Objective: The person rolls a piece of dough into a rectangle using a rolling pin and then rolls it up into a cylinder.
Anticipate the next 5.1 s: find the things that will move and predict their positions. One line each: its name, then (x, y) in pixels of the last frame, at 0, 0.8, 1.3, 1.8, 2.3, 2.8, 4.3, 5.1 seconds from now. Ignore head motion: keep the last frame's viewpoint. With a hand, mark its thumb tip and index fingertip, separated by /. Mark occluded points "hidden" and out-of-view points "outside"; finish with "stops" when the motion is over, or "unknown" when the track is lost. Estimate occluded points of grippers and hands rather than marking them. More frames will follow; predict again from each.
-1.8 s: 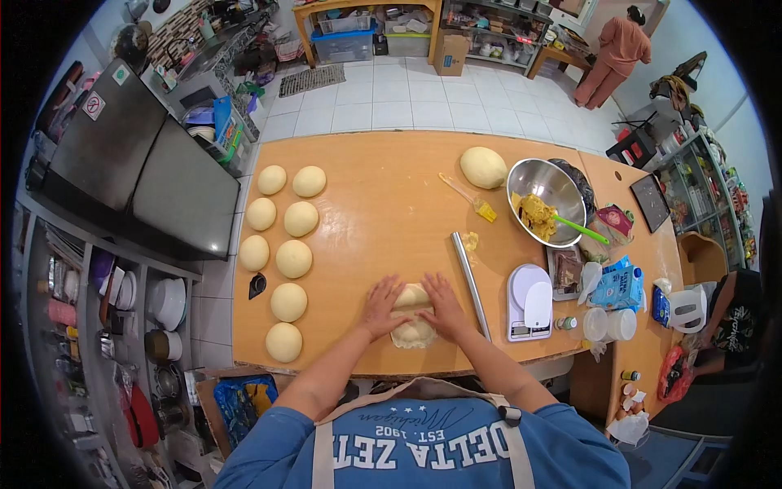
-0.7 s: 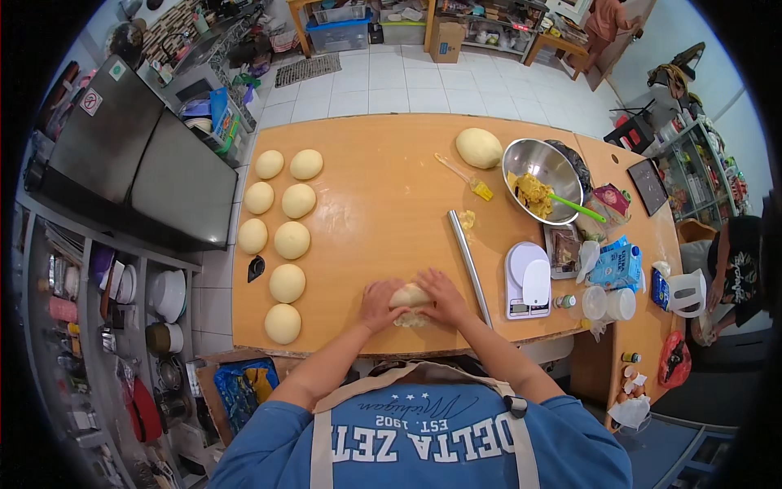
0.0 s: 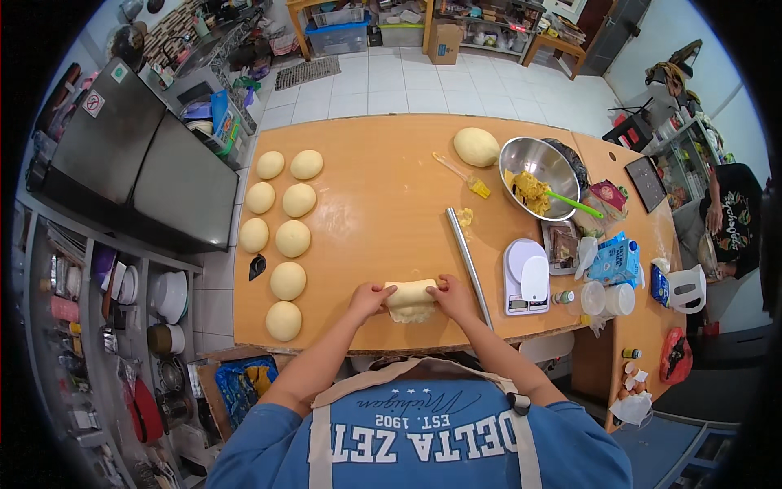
dough rolled into a log: (411, 298) (411, 298) (408, 303) (414, 307) (416, 317) (415, 323) (409, 292) (408, 288)
left hand: (394, 287)/(384, 291) (406, 307)/(406, 279) (406, 305)/(404, 274) (408, 318)/(401, 278) (407, 330)/(401, 292) (407, 339)/(403, 301) (385, 291)/(382, 291) (385, 285)/(381, 289)
right hand: (429, 290)/(442, 273) (413, 304)/(410, 275) (415, 302)/(412, 277) (420, 316)/(420, 277) (421, 330)/(422, 289) (422, 339)/(422, 297) (436, 291)/(438, 284) (428, 289)/(440, 272)

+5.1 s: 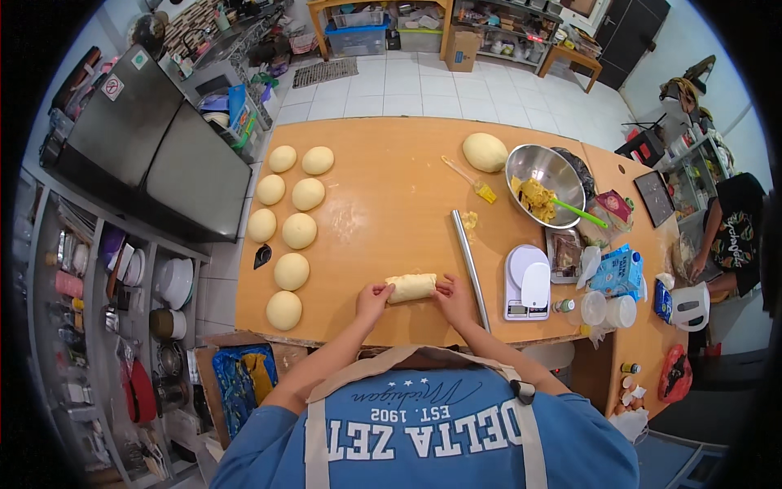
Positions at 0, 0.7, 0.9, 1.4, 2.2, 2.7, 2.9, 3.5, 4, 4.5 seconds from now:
left hand: (388, 283)/(384, 287) (386, 280)/(379, 278) (395, 279)/(390, 277) (406, 283)/(404, 285) (410, 285)/(405, 288) (391, 285)/(390, 287) (389, 281)/(388, 284) (398, 279)/(395, 283) (402, 280)/(399, 286) (408, 281)/(402, 283)
right hand: (430, 290)/(444, 274) (437, 282)/(443, 266) (432, 279)/(431, 270) (425, 282)/(424, 283) (414, 281)/(418, 280) (430, 283)/(427, 277) (433, 277)/(430, 270) (431, 276)/(428, 274) (422, 278)/(425, 275) (421, 272)/(427, 272)

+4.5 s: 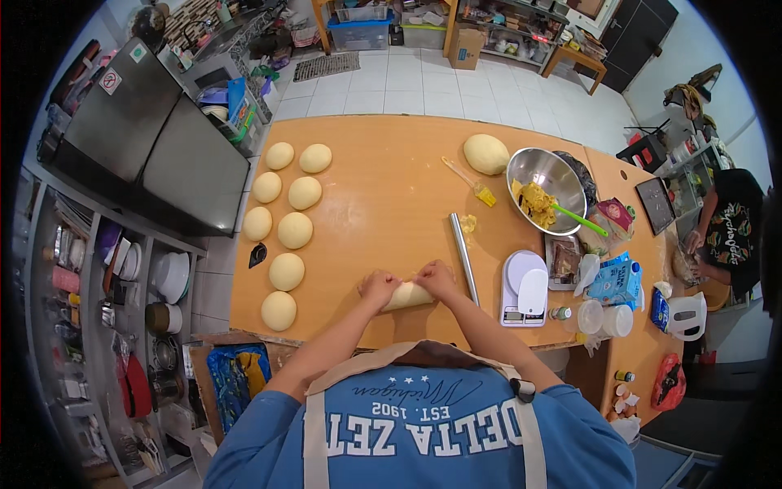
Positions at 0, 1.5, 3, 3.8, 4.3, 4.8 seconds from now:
dough rolled into a log: (408, 296) (407, 287) (407, 284) (405, 278) stops
left hand: (403, 282)/(397, 285) (402, 295)/(393, 282) (403, 307)/(406, 276) (396, 290)/(378, 264) (389, 278)/(387, 278) (382, 274)/(376, 272)
right hand: (417, 274)/(423, 274) (420, 298)/(426, 272) (412, 302)/(409, 269) (434, 281)/(440, 258) (428, 278)/(431, 266) (436, 278)/(438, 261)

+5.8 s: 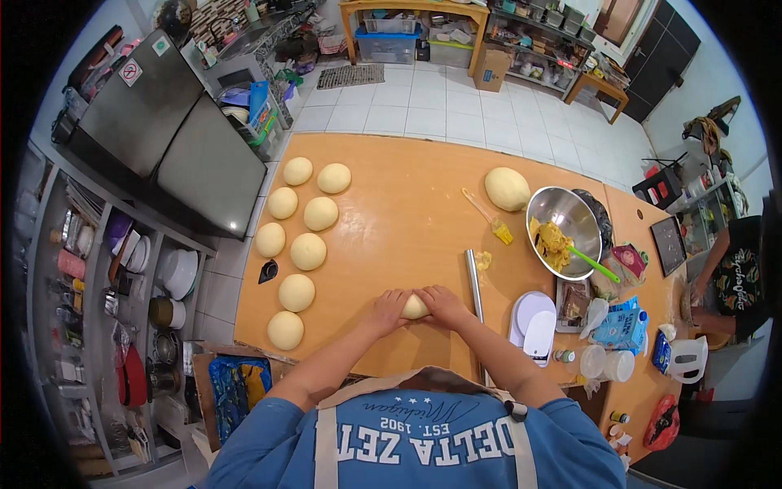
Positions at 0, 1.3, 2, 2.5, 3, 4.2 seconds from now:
dough rolled into a log: (414, 306) (425, 217) stops
left hand: (409, 322)/(410, 291) (410, 218)/(402, 218) (412, 226)/(410, 197) (423, 226)/(420, 196) (433, 227)/(441, 206) (415, 235)/(418, 204)
right hand: (419, 322)/(414, 289) (440, 221)/(446, 214) (432, 231)/(442, 198) (441, 220)/(459, 198) (447, 229)/(464, 210) (439, 222)/(445, 214)

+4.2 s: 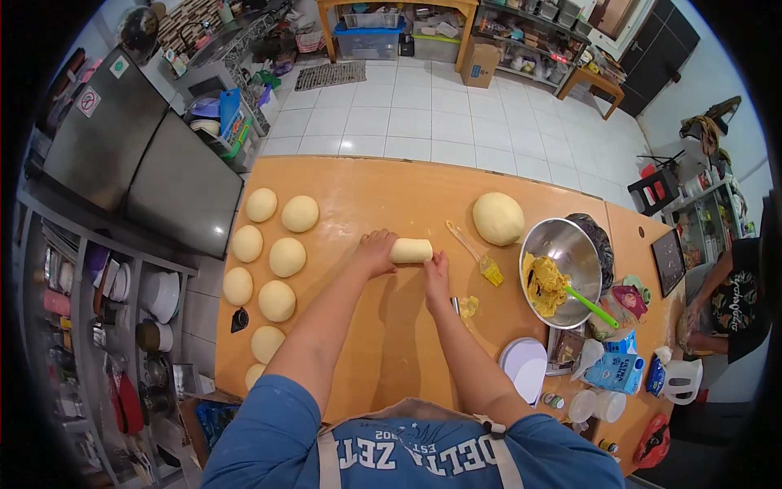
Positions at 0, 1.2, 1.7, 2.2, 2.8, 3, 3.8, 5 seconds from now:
pale dough portion: (238, 286) (238, 286) (243, 281) (250, 283) (233, 293) (224, 291) (394, 348) (394, 356)
steel rolling pin: (462, 342) (462, 342) (455, 367) (459, 372) (458, 354) (468, 354) (440, 376) (400, 370)
left hand: (395, 271)/(397, 236) (234, 291)/(205, 288) (241, 267)/(223, 266) (251, 260)/(249, 269) (237, 289)/(224, 280) (232, 300)/(218, 283) (409, 382)/(413, 355) (374, 323)/(364, 292)
right hand: (420, 258)/(428, 245) (445, 358)/(442, 346) (469, 416)/(475, 398) (466, 419)/(476, 401) (469, 399)/(480, 375) (475, 397)/(483, 378) (464, 404)/(471, 390) (431, 346)/(448, 323)

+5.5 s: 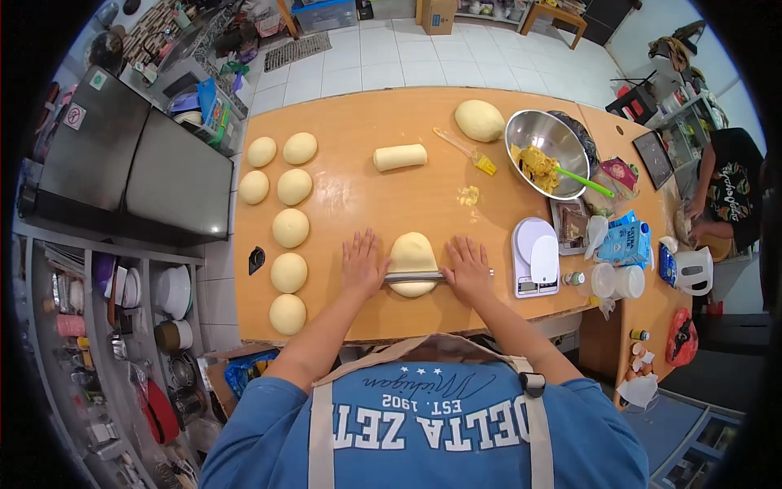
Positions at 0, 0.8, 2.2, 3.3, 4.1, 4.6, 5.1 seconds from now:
steel rolling pin: (422, 276) (423, 293) (418, 236) (421, 221) (423, 244) (421, 249) (423, 262)
left hand: (388, 259)/(374, 235) (382, 285)/(371, 257) (374, 213)/(362, 190) (382, 223)/(372, 201) (387, 238)/(375, 213) (384, 236)/(367, 212) (386, 248)/(371, 222)
right hand: (443, 269)/(452, 242) (449, 293)/(458, 266) (448, 213)/(456, 189) (446, 219)/(448, 198) (448, 240)/(454, 228) (443, 235)/(454, 209) (446, 243)/(457, 215)

